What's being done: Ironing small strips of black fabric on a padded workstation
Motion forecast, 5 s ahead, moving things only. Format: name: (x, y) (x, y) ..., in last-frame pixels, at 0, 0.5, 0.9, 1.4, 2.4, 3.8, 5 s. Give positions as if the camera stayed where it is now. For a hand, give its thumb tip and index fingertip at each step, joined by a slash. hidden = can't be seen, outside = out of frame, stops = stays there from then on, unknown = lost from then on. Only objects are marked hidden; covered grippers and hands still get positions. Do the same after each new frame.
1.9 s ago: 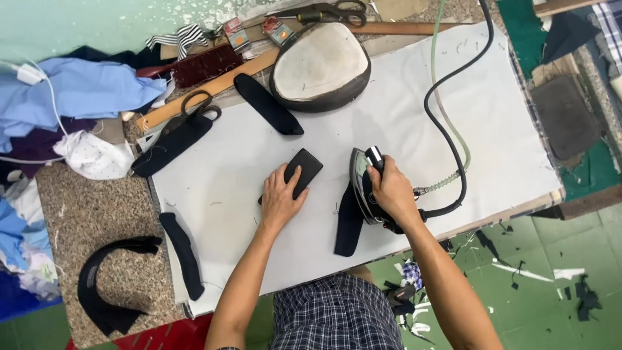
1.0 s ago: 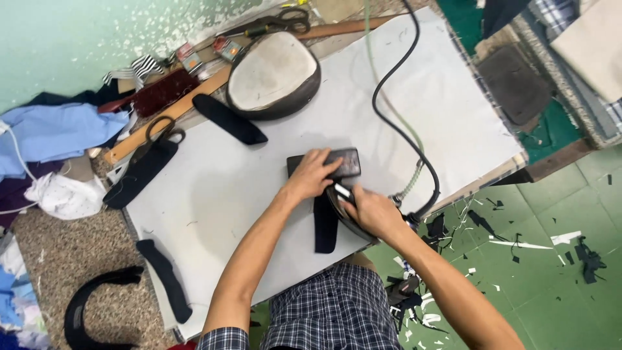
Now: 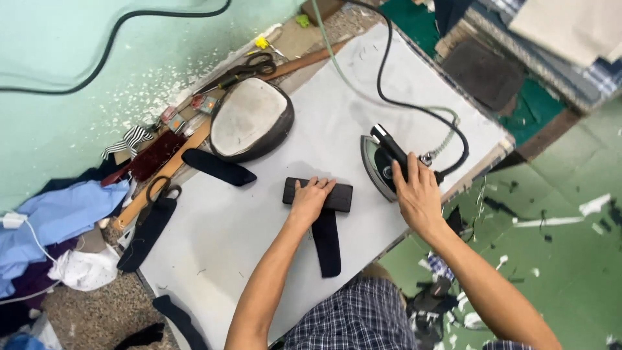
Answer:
steam iron with black handle: (391, 167) (388, 169) (389, 167) (389, 168) (389, 167) (374, 192) (357, 228)
black rectangular pressing block: (318, 194) (315, 194) (316, 195) (316, 196) (245, 228) stops
black fabric strip: (326, 236) (326, 236) (326, 236) (326, 236) (326, 236) (309, 252) (312, 251)
left hand: (317, 200)/(334, 183) (313, 213)/(332, 182) (315, 213)/(332, 182) (315, 213)/(332, 182) (275, 229)/(264, 208) (344, 238)/(323, 214) (335, 240)/(325, 217)
right hand: (400, 184)/(398, 164) (375, 156)/(386, 145) (376, 153)/(387, 146) (378, 153)/(388, 147) (379, 152)/(390, 145) (365, 192)/(371, 176) (353, 232)/(366, 215)

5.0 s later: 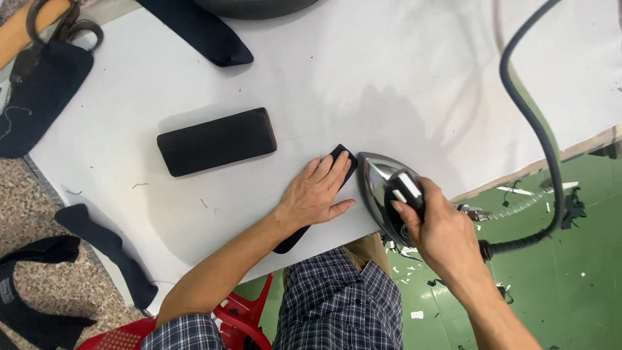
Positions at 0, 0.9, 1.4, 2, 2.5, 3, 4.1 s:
steam iron with black handle: (401, 201) (399, 187) (412, 199) (348, 212) (346, 195) (348, 171) (371, 169)
left hand: (354, 200)/(349, 161) (345, 193)/(342, 164) (317, 192)/(309, 161) (312, 191)/(304, 159) (315, 177)/(308, 147) (315, 180)/(306, 148) (309, 178)/(303, 158)
right hand: (397, 208)/(419, 185) (388, 195)/(409, 172) (407, 180)/(434, 172) (337, 207)/(366, 193) (333, 187)/(364, 178) (337, 170)/(363, 151) (347, 174)/(360, 144)

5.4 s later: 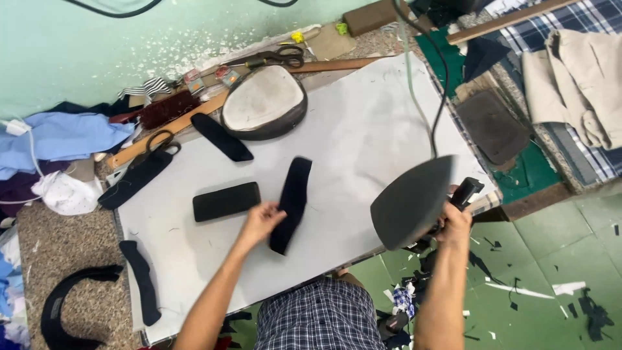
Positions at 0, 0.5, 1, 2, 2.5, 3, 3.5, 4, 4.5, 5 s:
steam iron with black handle: (418, 202) (424, 218) (405, 189) (332, 137) (324, 136) stops
black fabric strip: (292, 205) (303, 215) (303, 215) (306, 210) stops
left hand: (284, 214)/(280, 206) (301, 223)/(292, 202) (371, 250)/(361, 219) (311, 214)/(314, 186) (307, 212)/(309, 184) (308, 208)/(306, 182) (306, 206)/(305, 185) (300, 199)/(305, 185) (299, 197)/(304, 184) (304, 195)/(310, 184)
right hand: (441, 200)/(446, 209) (461, 212)/(460, 213) (398, 191)/(414, 176) (327, 119)/(340, 115) (323, 117)/(336, 115) (320, 112)/(342, 108) (320, 220)/(325, 220) (302, 229)/(312, 234) (299, 231)/(298, 237) (301, 224)/(310, 231)

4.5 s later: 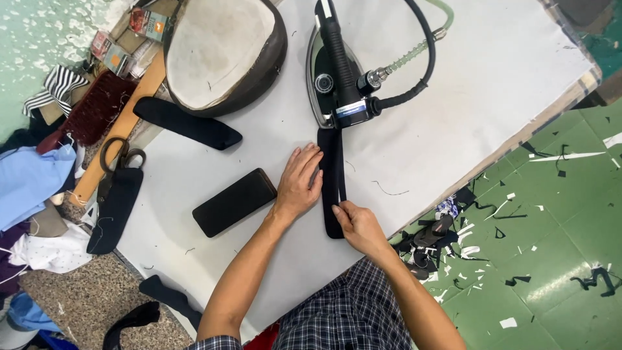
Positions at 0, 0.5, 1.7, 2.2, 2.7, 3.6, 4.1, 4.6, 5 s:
left hand: (322, 171)/(323, 152) (330, 168)/(332, 151) (329, 157)/(334, 142) (328, 155)/(334, 140) (327, 155)/(339, 139) (342, 187)/(345, 160) (342, 185)/(345, 160) (342, 186)/(347, 161) (343, 191)/(344, 169)
right hand: (335, 210)/(335, 216) (337, 204)/(349, 206) (332, 176)/(343, 180) (335, 163)/(343, 170) (342, 163)/(341, 174) (348, 194)/(351, 200) (348, 195)/(347, 201) (347, 194)/(347, 200) (324, 71)/(330, 34)

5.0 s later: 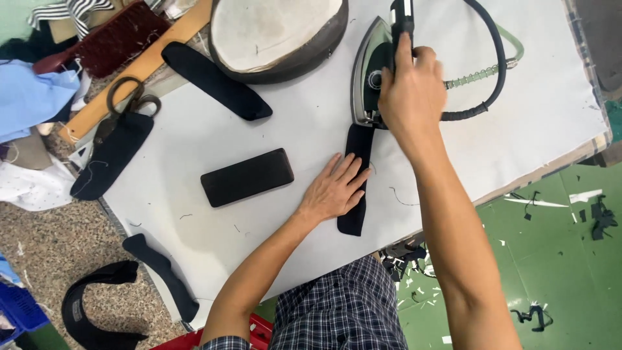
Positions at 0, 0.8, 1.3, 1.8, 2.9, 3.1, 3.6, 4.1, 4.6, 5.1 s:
steam iron with black handle: (387, 76) (390, 104) (390, 104) (390, 104) (390, 104) (390, 104) (390, 104) (382, 125) (378, 169) (377, 170)
black fabric strip: (356, 180) (356, 185) (358, 183) (357, 181) (355, 179) (356, 180) (352, 182) (351, 186) (349, 195) (350, 196)
left hand: (363, 191)/(369, 170) (358, 186)/(369, 166) (351, 183)/(366, 164) (357, 199)/(369, 183) (356, 217)/(369, 197) (356, 218)/(368, 199) (359, 249)/(364, 223) (357, 251)/(360, 222) (358, 258)/(357, 231) (355, 258)/(357, 232)
right hand: (387, 70)/(406, 34) (378, 206)/(382, 202) (355, 224)/(355, 225) (358, 222)/(356, 226) (361, 225)/(358, 231) (360, 226)/(359, 230) (382, 138)/(392, 121) (380, 82)/(397, 94) (378, 136)/(393, 150) (376, 138)/(391, 149)

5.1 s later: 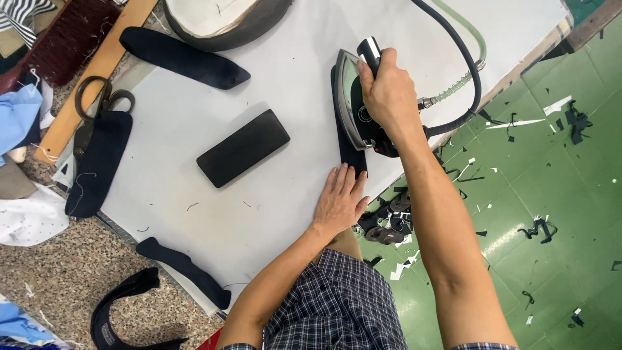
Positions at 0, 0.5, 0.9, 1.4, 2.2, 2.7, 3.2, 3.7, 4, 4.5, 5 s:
steam iron with black handle: (368, 103) (368, 104) (369, 99) (372, 100) (372, 100) (372, 100) (372, 100) (370, 97) (371, 141) (371, 187) (376, 169)
black fabric strip: (348, 139) (348, 140) (348, 140) (344, 132) (343, 132) (344, 132) (344, 129) (344, 131) (340, 123) (348, 121) (344, 115)
left hand: (369, 197)/(364, 172) (369, 198)/(364, 176) (368, 196)/(365, 176) (353, 179)/(357, 170) (358, 172)/(362, 164) (357, 170)/(364, 164) (358, 187)/(365, 170) (359, 190)/(361, 170) (343, 177)/(348, 163) (347, 99)/(358, 71) (319, 88)/(317, 50)
right hand: (361, 60)/(378, 71) (362, 60)/(380, 72) (368, 68)/(390, 44) (403, 165)/(401, 160) (368, 172)/(364, 172) (367, 172)/(365, 174) (389, 149)/(400, 135) (362, 56)/(372, 54) (356, 112)/(375, 111) (365, 175)/(382, 174) (369, 140)/(387, 150)

